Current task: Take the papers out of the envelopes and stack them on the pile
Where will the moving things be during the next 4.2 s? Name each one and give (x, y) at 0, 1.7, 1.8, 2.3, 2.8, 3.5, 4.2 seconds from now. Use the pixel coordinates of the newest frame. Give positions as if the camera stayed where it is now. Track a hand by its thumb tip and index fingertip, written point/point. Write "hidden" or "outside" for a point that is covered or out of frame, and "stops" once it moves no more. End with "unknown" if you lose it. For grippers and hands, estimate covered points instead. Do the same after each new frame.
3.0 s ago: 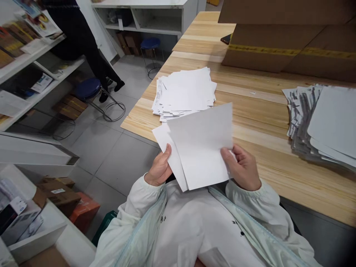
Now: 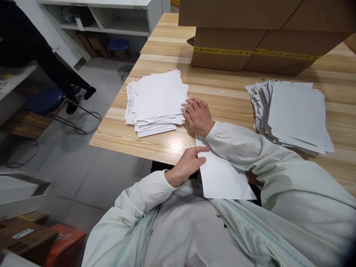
set of white paper sheets: (221, 177) (296, 106) stops
left hand: (208, 162)/(211, 149) (169, 116)/(167, 107) (169, 117)/(167, 107) (163, 105)/(161, 98) (157, 108)/(165, 98) (168, 104)/(166, 97) (163, 101)/(167, 100)
right hand: (183, 113)/(180, 106) (269, 111)/(253, 115) (245, 105)/(236, 108) (184, 96)/(183, 95) (180, 95)/(182, 95) (177, 100)/(177, 93) (172, 94)/(175, 96)

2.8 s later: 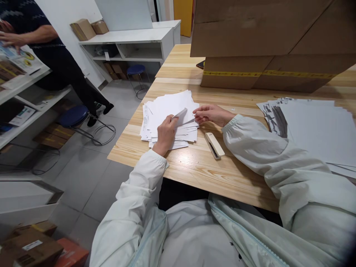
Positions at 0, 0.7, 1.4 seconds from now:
left hand: (171, 125)/(179, 116) (181, 122)/(179, 115) (177, 119)/(180, 117)
right hand: (193, 114)/(195, 114) (190, 118)/(190, 112) (186, 113)/(188, 114)

